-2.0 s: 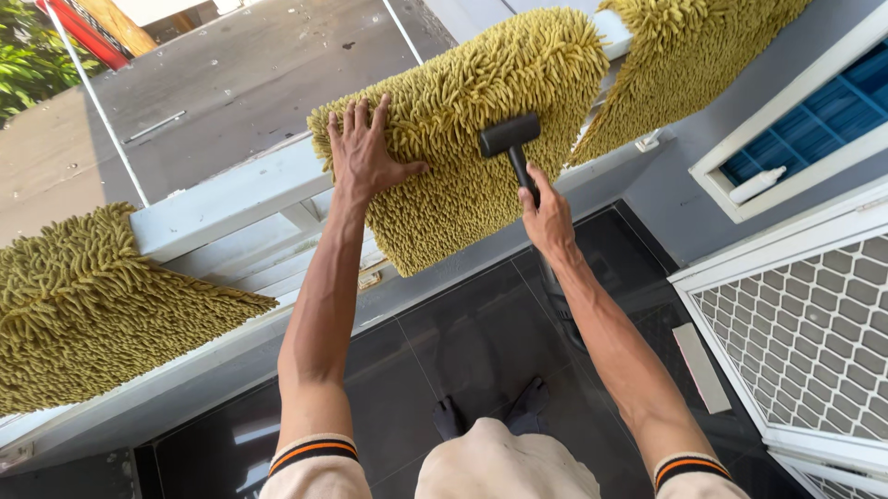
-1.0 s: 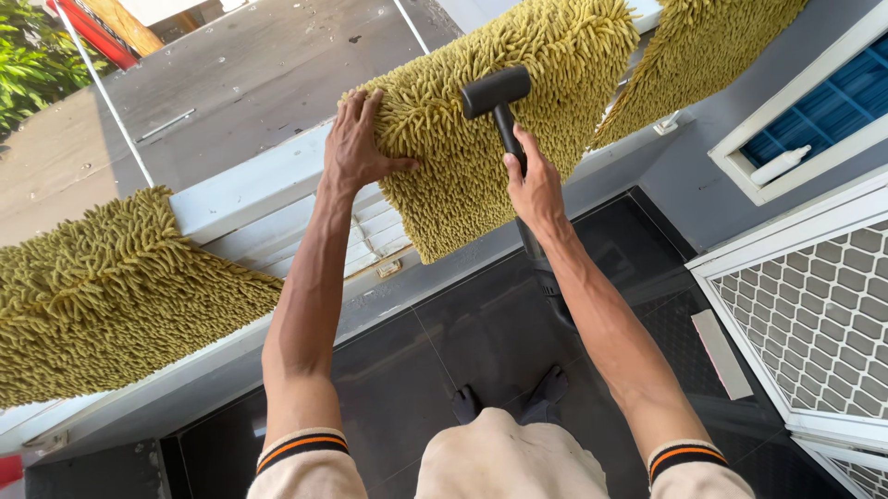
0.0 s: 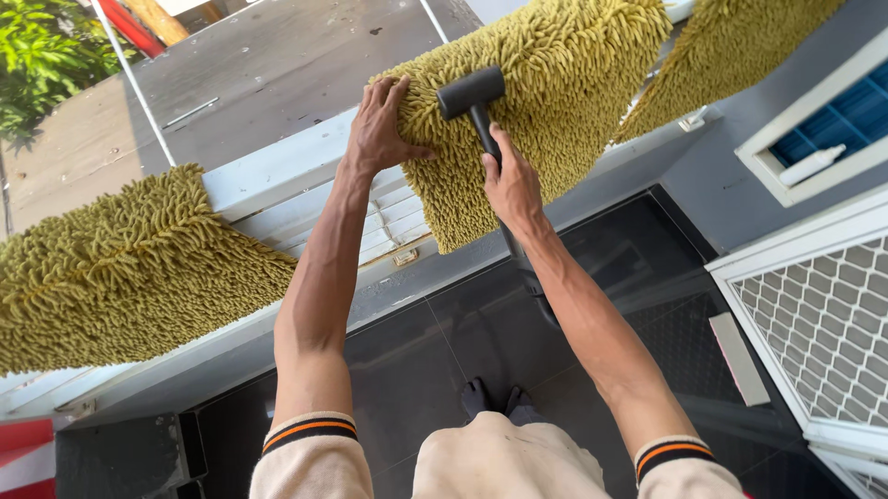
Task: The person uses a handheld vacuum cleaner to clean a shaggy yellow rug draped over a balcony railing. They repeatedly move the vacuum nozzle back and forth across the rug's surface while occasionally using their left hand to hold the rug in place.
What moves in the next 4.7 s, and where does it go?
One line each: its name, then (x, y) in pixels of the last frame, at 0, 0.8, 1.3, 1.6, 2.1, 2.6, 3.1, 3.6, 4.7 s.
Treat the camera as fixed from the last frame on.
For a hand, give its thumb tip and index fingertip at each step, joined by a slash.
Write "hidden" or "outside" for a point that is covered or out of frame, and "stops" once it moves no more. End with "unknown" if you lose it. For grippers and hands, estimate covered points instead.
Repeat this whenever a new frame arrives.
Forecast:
black handheld vacuum cleaner: (498, 169) (484, 180) (476, 200) (461, 200) (456, 200) (454, 225) (454, 196) (475, 239) (597, 175)
left hand: (430, 164)/(403, 78) (426, 161)/(399, 80) (409, 145)/(400, 84) (381, 122)/(401, 88) (369, 108)/(397, 85) (381, 107)/(401, 92) (376, 109)/(399, 95) (390, 116)/(404, 93) (399, 93)/(378, 67)
right hand: (485, 158)/(494, 128) (469, 173)/(476, 140) (461, 187)/(470, 157) (446, 189)/(457, 156) (441, 192)/(455, 160) (444, 213)/(454, 182) (440, 184)/(451, 151) (461, 224)/(474, 199) (585, 129)/(597, 136)

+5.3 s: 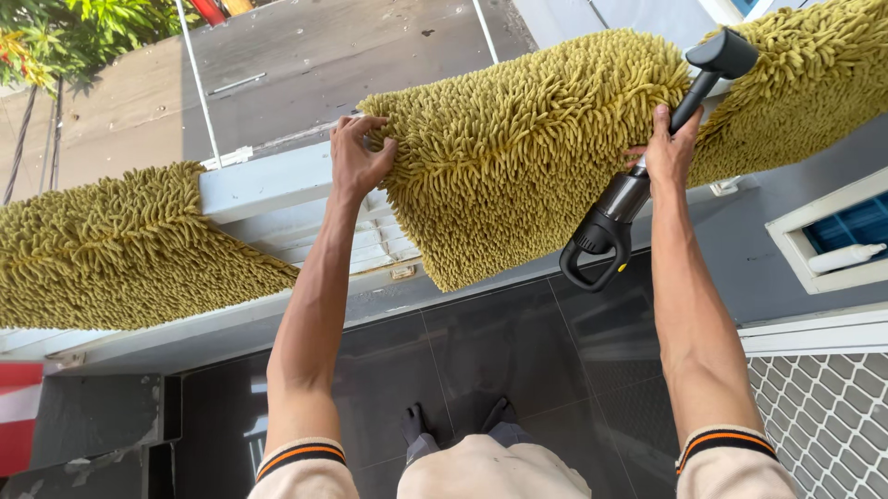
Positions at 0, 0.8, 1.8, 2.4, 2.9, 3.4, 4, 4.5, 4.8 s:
black handheld vacuum cleaner: (648, 166) (513, 217) (432, 249) (449, 268) (490, 254) (516, 223) (548, 216) (550, 230) (580, 195)
shaggy yellow rug: (516, 150) (532, 158) (489, 182) (497, 184) (515, 176) (509, 169) (515, 155) (520, 150) (523, 144)
left hand: (388, 141)/(384, 121) (384, 125)/(394, 115) (374, 131)/(400, 111) (400, 150)/(400, 126) (422, 164)/(456, 122) (459, 121)/(464, 104) (493, 110)/(499, 80) (496, 114)/(529, 86) (531, 93)/(525, 89)
right hand: (660, 109)/(701, 94) (505, 184)/(515, 176) (416, 223)/(437, 207) (433, 247)/(451, 231) (474, 235)/(492, 219) (503, 192)/(518, 177) (535, 191)/(549, 177) (538, 206)/(551, 192) (569, 167)/(582, 152)

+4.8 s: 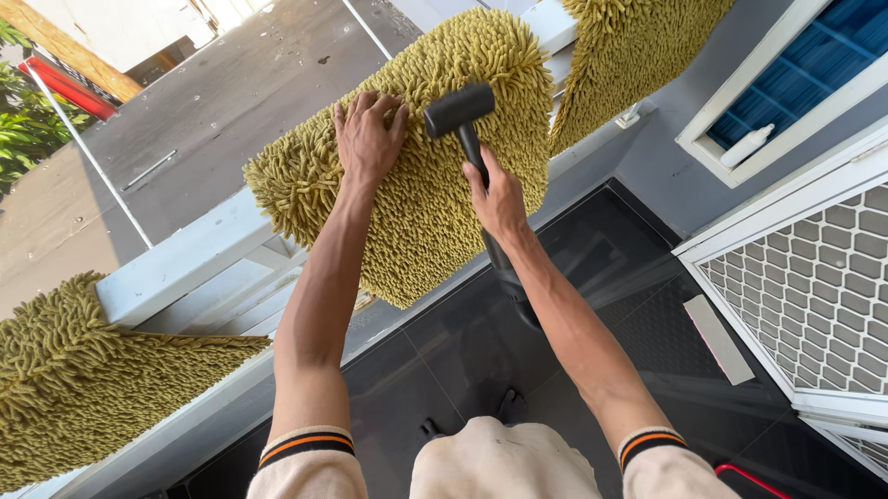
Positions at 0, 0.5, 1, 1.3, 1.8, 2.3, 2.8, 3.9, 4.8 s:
black handheld vacuum cleaner: (487, 187) (498, 195) (513, 157) (515, 178) (539, 164) (534, 193) (545, 129) (554, 144) (565, 153)
left hand: (403, 109)/(397, 106) (420, 120)/(443, 81) (437, 93)/(434, 80) (456, 99)/(436, 79) (459, 96)/(436, 62) (466, 89)/(474, 51) (465, 62)/(475, 42) (468, 70)/(473, 31) (445, 73)/(403, 58)
right hand: (465, 166)/(474, 146) (480, 180)/(488, 162) (495, 132)/(502, 114) (497, 158)/(503, 141) (519, 140)/(527, 126) (515, 176)/(522, 163) (523, 108)/(532, 92) (536, 122)/(542, 105) (545, 127)/(549, 122)

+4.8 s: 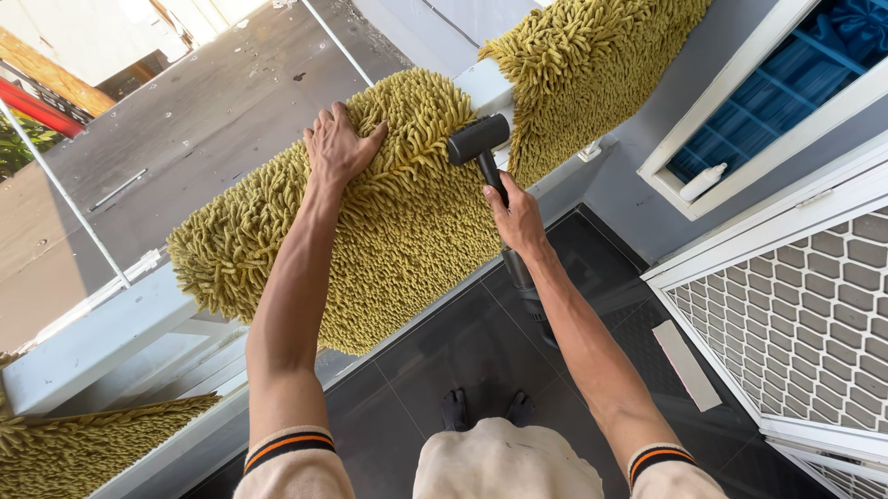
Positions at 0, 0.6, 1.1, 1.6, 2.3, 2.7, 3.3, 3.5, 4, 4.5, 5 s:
black handheld vacuum cleaner: (506, 211) (503, 211) (486, 208) (478, 178) (471, 149) (467, 145) (465, 148) (473, 163) (495, 222) (448, 212) (458, 227)
shaggy yellow rug: (354, 215) (343, 222) (348, 199) (341, 203) (341, 215) (338, 211) (331, 212) (330, 210) (333, 196) stops
left hand: (380, 128)/(339, 110) (389, 142)/(353, 108) (389, 126)/(363, 71) (374, 115)/(361, 97) (344, 133)/(312, 152) (293, 142)/(276, 160) (293, 127)/(274, 138) (292, 126)/(278, 133) (287, 118)/(277, 123) stops
right hand: (483, 186)/(490, 177) (478, 188)/(485, 172) (462, 190)/(469, 182) (457, 155)/(465, 138) (449, 125)/(462, 108) (446, 124)/(462, 105) (441, 126)/(453, 102) (454, 143)/(468, 111) (475, 200)/(490, 173) (430, 192)/(444, 159) (441, 205)/(456, 173)

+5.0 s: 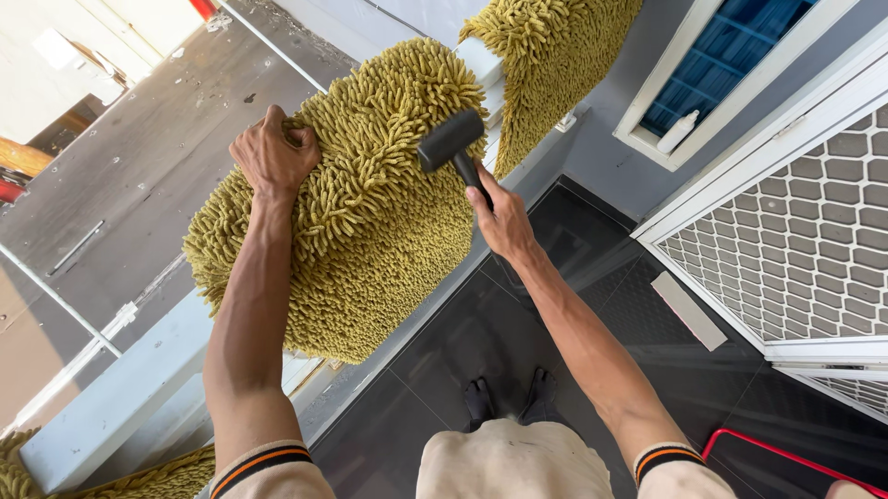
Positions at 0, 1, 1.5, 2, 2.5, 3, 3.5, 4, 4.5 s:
black handheld vacuum cleaner: (488, 208) (443, 218) (458, 236) (431, 245) (434, 244) (453, 259) (431, 274) (443, 278) (461, 251)
left hand: (295, 130)/(287, 136) (297, 125)/(289, 131) (299, 116)/(288, 125) (298, 133)/(280, 131) (257, 183)/(229, 184) (251, 177)/(225, 180) (252, 177)/(229, 183) (237, 187)/(217, 190) (220, 182)/(205, 192)
right hand: (471, 189)/(478, 156) (425, 205)/(430, 173) (440, 223)/(445, 193) (409, 230)/(416, 199) (416, 229)/(423, 199) (430, 237)/(434, 206) (408, 256)/(413, 228) (420, 251)/(425, 227) (443, 222)/(443, 206)

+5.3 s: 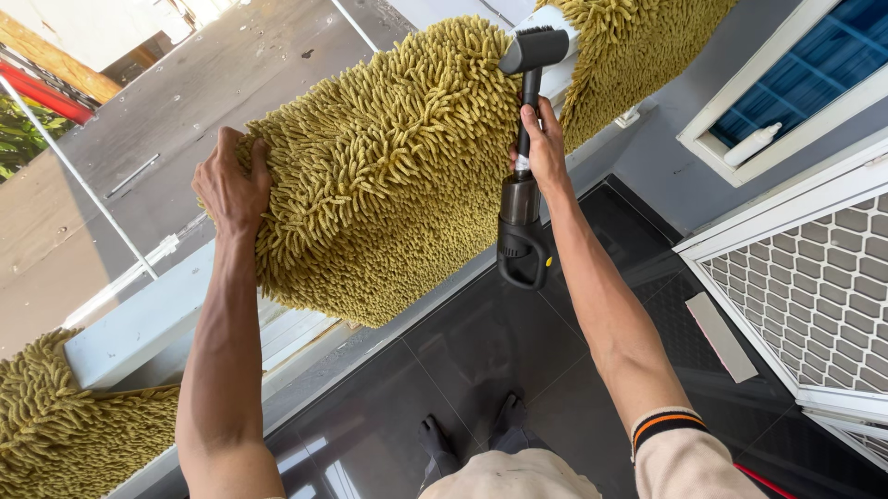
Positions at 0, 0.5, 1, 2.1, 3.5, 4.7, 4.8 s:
black handheld vacuum cleaner: (524, 164) (528, 142) (414, 244) (391, 319) (347, 352) (336, 315) (341, 324)
shaggy yellow rug: (382, 173) (385, 188) (385, 181) (376, 192) stops
right hand: (524, 106)/(520, 98) (509, 94)/(514, 82) (388, 231)/(395, 218) (367, 303)/(381, 295) (325, 338)/(342, 327) (307, 303)/(328, 284) (313, 310)/(330, 297)

